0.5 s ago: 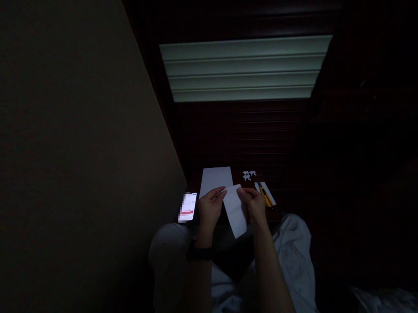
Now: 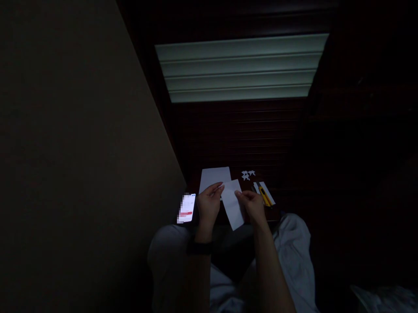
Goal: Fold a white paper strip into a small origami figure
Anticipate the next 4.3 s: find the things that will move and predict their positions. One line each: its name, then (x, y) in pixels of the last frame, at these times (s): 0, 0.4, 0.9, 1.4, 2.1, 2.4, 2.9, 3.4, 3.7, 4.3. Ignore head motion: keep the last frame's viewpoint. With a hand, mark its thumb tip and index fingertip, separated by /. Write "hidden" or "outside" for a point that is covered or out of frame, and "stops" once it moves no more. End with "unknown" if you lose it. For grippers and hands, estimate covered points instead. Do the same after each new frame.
creased white origami paper: (233, 204) (232, 203) (232, 200) (235, 197) (231, 195) (231, 198) (228, 204) (230, 204) (230, 200) (231, 205)
left hand: (223, 187)/(222, 184) (222, 186)/(221, 182) (222, 183)/(218, 176) (227, 193)/(226, 193) (223, 191)/(222, 192) (222, 191)/(222, 190) (220, 189)/(217, 190) (223, 189)/(222, 190) (231, 195)/(229, 193) (236, 201)/(231, 193)

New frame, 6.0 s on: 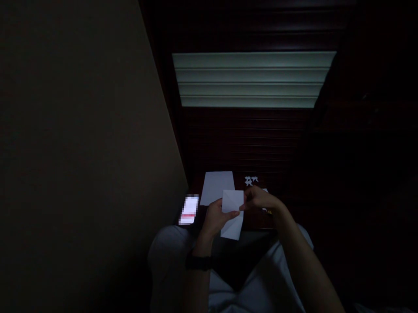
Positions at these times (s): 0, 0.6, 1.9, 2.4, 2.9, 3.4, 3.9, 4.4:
creased white origami paper: (233, 215) (233, 217) (233, 220) (230, 219) (223, 205) (226, 209) (227, 213) (230, 214)
left hand: (239, 213)/(235, 202) (238, 216)/(236, 207) (238, 219)/(237, 209) (235, 219)/(234, 209) (227, 203)/(223, 198) (222, 199)/(223, 199) (219, 199)/(213, 190) (217, 199)/(215, 196)
right hand: (244, 209)/(245, 207) (246, 201)/(245, 200) (249, 202)/(247, 200) (247, 200)/(245, 196) (236, 199)/(235, 199) (236, 209)/(235, 211) (235, 210)/(235, 216) (239, 210)/(239, 213)

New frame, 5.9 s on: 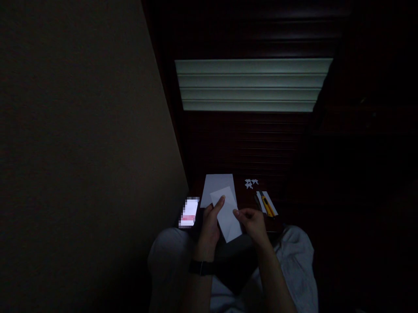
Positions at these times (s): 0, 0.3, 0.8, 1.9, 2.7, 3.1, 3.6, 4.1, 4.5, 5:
creased white origami paper: (227, 214) (226, 214) (227, 214) (226, 205) (232, 209) (232, 210) (232, 212) stops
left hand: (224, 199)/(225, 196) (226, 200)/(229, 197) (224, 201)/(230, 197) (227, 197)/(231, 192) (231, 202)/(234, 202) (231, 202)/(232, 202) (231, 203)/(232, 203) (231, 205)/(230, 204) (233, 203)/(233, 203) (234, 204)/(231, 207)
right hand: (237, 212)/(236, 216) (236, 212)/(235, 216) (237, 213)/(237, 220) (237, 206)/(235, 211) (241, 202)/(240, 203) (241, 201)/(237, 203) (244, 203)/(239, 204) unknown

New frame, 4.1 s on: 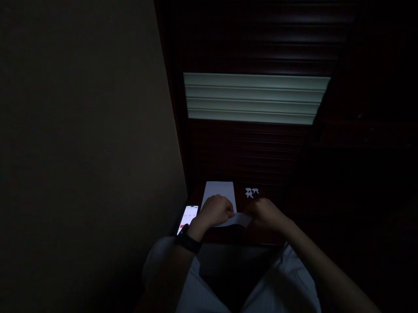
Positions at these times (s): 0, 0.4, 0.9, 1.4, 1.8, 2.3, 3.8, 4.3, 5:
creased white origami paper: (233, 220) (232, 223) (233, 223) (233, 224) (227, 223) (228, 225) (249, 209) (242, 212) (232, 222)
left hand: (234, 214)/(234, 213) (237, 213)/(236, 213) (238, 214)/(234, 216) (237, 215)/(234, 217) (231, 212)/(229, 214) (231, 216)/(229, 217) (226, 216)/(228, 218) (238, 208)/(237, 209) (232, 211)/(232, 214)

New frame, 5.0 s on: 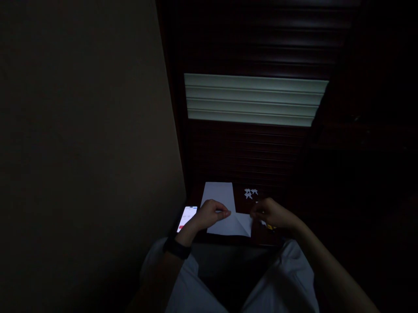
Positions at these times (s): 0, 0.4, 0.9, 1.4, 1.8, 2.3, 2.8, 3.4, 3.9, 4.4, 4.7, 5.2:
creased white origami paper: (230, 224) (232, 200) (237, 206) (234, 215) (234, 217) (233, 218) (233, 224) (235, 231) (236, 234) (237, 238) (238, 214) (237, 228)
left hand: (230, 213)/(230, 216) (224, 197)/(226, 196) (237, 223)/(227, 198) unknown
right hand: (255, 214)/(252, 218) (249, 200)/(246, 197) (240, 210)/(242, 221) (239, 218)/(236, 217) (239, 219)/(237, 215) (245, 217)/(242, 214) (248, 221)/(248, 212) (249, 231)/(245, 221) (247, 234)/(245, 225) (250, 235)/(246, 229) (251, 220)/(247, 214) (248, 224)/(247, 208)

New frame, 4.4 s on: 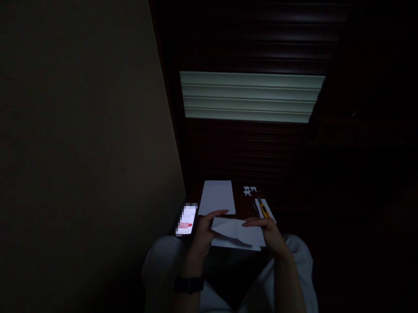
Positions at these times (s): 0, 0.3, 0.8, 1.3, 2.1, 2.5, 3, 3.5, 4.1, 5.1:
creased white origami paper: (237, 233) (237, 210) (237, 224) (242, 234) (244, 237) (244, 238) (244, 238) (244, 239) (246, 241) (245, 245)
left hand: (225, 226)/(224, 212) (216, 208)/(220, 205) (230, 216)/(228, 218) (232, 215)/(228, 206) (235, 217)/(232, 209) (235, 217)/(232, 209) (235, 216)/(233, 211) (235, 216)/(232, 209) (235, 217)/(234, 212) (234, 218)/(234, 212)
right hand: (250, 230)/(246, 224) (250, 216)/(246, 211) (247, 220)/(246, 205) (243, 220)/(242, 210) (243, 221)/(243, 214) (244, 221)/(243, 214) (244, 221)/(243, 214) (244, 221)/(243, 215) (245, 218)/(243, 214) (249, 215)/(250, 221)

